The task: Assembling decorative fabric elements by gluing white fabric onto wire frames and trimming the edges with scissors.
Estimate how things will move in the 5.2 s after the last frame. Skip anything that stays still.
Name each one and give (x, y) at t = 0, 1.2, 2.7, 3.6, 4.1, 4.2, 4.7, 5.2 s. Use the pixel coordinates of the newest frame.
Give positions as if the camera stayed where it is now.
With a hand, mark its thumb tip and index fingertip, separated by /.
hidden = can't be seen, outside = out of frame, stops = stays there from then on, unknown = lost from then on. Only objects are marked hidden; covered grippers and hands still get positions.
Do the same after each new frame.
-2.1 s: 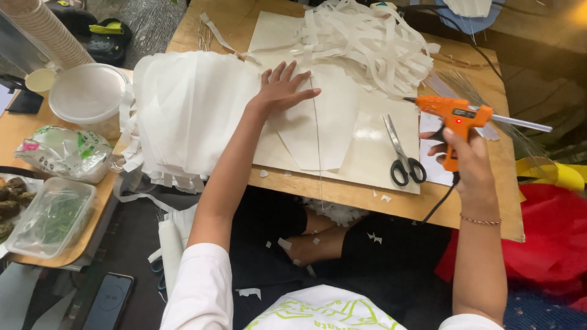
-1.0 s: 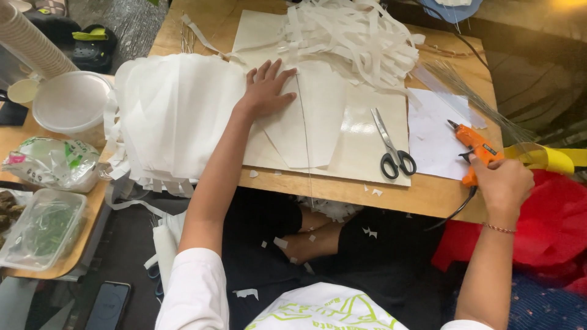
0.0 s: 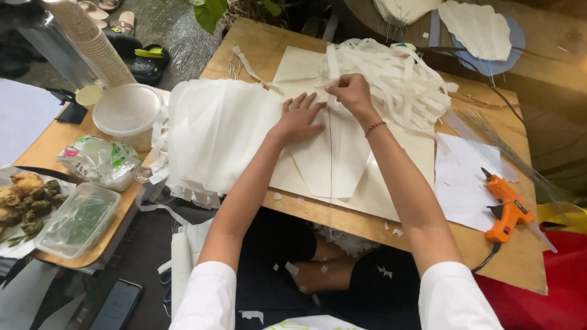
narrow white fabric strip: (333, 70) (329, 152) (325, 156) (327, 154) (336, 156) stops
left hand: (324, 128)/(326, 106) (328, 121)/(328, 108) (330, 134)/(327, 107) (330, 139)/(328, 108) (335, 141)/(326, 108) (335, 136)/(326, 107) (340, 149)/(328, 122) (341, 161)/(329, 121)
right hand: (329, 89)/(332, 90) (335, 191)/(335, 196) (320, 201)/(324, 202) (322, 203)/(324, 202) (349, 183)/(351, 185) (355, 184)/(357, 188) (351, 198)/(343, 198) (351, 203)/(342, 201)

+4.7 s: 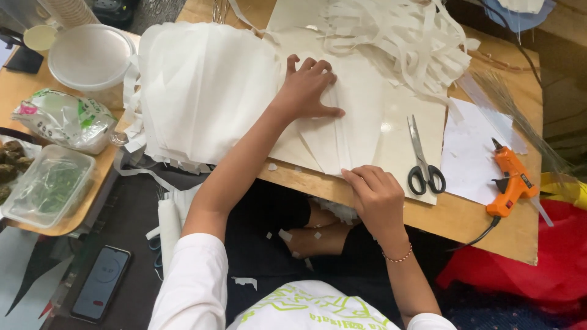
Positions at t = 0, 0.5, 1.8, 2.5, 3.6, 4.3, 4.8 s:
narrow white fabric strip: (340, 126) (341, 129) (339, 132) (341, 121) (341, 124) (338, 131) (342, 87)
left hand: (343, 115)/(330, 83) (342, 129)/(331, 81) (342, 139)/(334, 76) (337, 100)/(331, 78) (340, 114)/(331, 83) (350, 185)/(349, 163) (345, 66)/(339, 69)
right hand: (354, 173)/(346, 173) (354, 179)/(344, 176) (355, 200)/(357, 202) (357, 175)/(340, 160) (349, 179)/(341, 162) (441, 183)/(442, 178) (494, 182)/(500, 201)

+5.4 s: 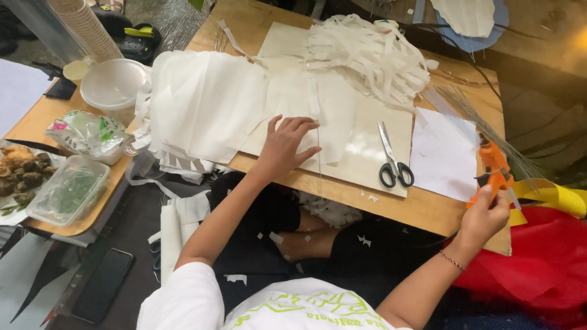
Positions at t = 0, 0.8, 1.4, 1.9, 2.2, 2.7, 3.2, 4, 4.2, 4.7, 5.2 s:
orange hot glue gun: (495, 167) (448, 139) (377, 125) (358, 120) (360, 118) (357, 117) (355, 119) (356, 117) (360, 117) (358, 117) (353, 119)
left hand: (320, 148)/(317, 127) (319, 152)/(317, 119) (325, 155)/(320, 117) stops
right hand: (490, 188)/(478, 193) (439, 164)/(454, 156) (377, 149)/(391, 133) (358, 141)/(371, 125) (360, 141)/(373, 124) (357, 139)/(368, 121) (356, 141)/(367, 123) (357, 138)/(368, 119) (360, 139)/(372, 121) (359, 141)/(370, 122) (357, 141)/(366, 123)

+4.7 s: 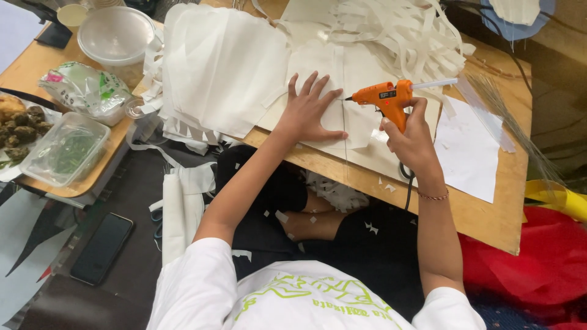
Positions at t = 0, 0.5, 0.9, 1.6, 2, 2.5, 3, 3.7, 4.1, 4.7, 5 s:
orange hot glue gun: (389, 97) (383, 98) (384, 101) (388, 106) (385, 108) (386, 113) (389, 118) (388, 117) (385, 116) (386, 118) (389, 121)
right hand: (387, 123)/(401, 104) (384, 123)/(397, 104) (383, 127)/(397, 108) (389, 130)/(402, 112) (386, 136)/(399, 119) (387, 140)/(401, 123) (389, 144)/(403, 127) (388, 142)/(400, 129) (385, 142)/(396, 127) (386, 144)/(397, 130) (385, 146)/(401, 133)

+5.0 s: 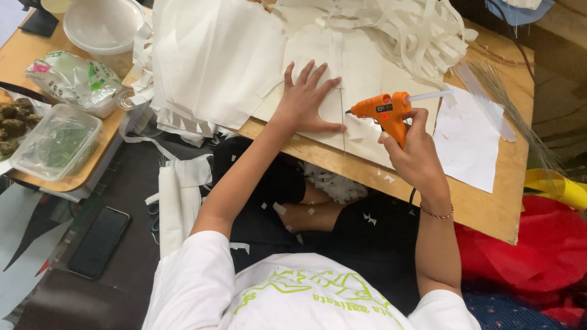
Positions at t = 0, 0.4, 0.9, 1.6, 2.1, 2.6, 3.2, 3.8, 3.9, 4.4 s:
orange hot glue gun: (388, 110) (387, 112) (388, 113) (385, 110) (384, 109) (387, 114) (387, 119) (386, 122) (383, 125) (385, 127)
left hand: (346, 131)/(340, 80) (346, 134)/(340, 79) (346, 135)/(340, 79) (346, 136)/(340, 79) (346, 136)/(340, 80) (346, 136)/(340, 80) (346, 137)/(340, 80) (345, 140)/(340, 80) (344, 140)/(340, 80) (344, 120)/(340, 80)
right hand: (384, 137)/(400, 122) (383, 139)/(400, 125) (387, 139)/(400, 125) (385, 137)/(397, 123) (379, 135)/(396, 122) (383, 140)/(400, 127) (384, 144)/(402, 133) (383, 148)/(400, 136) stops

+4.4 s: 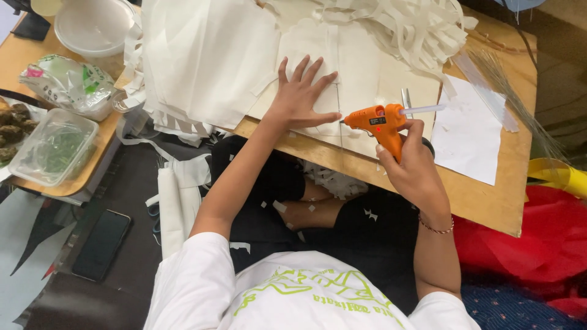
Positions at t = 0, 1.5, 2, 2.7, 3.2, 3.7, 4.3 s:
orange hot glue gun: (382, 122) (384, 128) (383, 129) (386, 131) (489, 132) (496, 150) (495, 150)
left hand: (341, 115)/(337, 75) (330, 106)/(337, 74) (329, 106)/(336, 74) (330, 106)/(336, 74) (328, 106)/(335, 69) (327, 107)/(333, 70) (323, 109)/(341, 74)
right hand: (381, 147)/(397, 133) (383, 152)/(399, 139) (380, 155)/(398, 140) (382, 157)/(401, 142) (479, 151)/(494, 146) (495, 163)/(504, 171) (376, 79)/(378, 97)

